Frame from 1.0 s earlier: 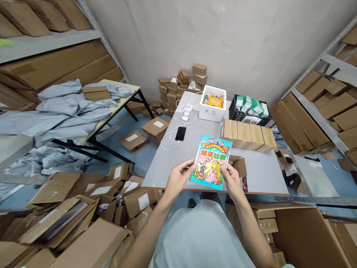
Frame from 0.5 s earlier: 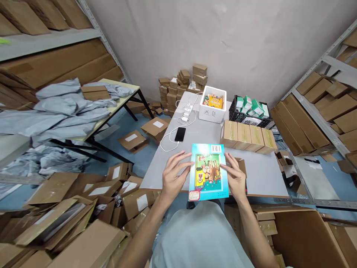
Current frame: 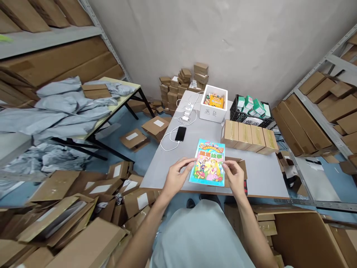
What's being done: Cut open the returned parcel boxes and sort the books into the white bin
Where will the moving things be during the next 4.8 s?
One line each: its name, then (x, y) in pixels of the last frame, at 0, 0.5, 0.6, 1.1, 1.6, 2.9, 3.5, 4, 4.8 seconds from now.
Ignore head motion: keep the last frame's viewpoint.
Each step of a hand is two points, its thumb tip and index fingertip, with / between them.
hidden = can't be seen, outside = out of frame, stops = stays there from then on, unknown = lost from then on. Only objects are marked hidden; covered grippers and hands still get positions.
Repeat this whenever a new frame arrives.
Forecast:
colorful turquoise children's book: (208, 162) (205, 176) (206, 175) (209, 158) (214, 134) (214, 103) stops
open cardboard box with white label: (233, 170) (233, 170) (233, 170) (233, 170) (233, 170) (191, 164) outside outside hidden
left hand: (194, 163)/(196, 160) (196, 160)/(195, 165) (196, 159)/(195, 164) (196, 152)/(200, 152) (206, 120)/(205, 119) (170, 168)/(175, 169) unknown
right hand: (223, 165)/(223, 163) (220, 164)/(221, 175) (220, 163)/(222, 175) (223, 154)/(219, 154) (228, 123)/(225, 123) (213, 163)/(212, 165) (54, 229)/(66, 243) (159, 194)/(161, 193) (246, 172)/(244, 172)

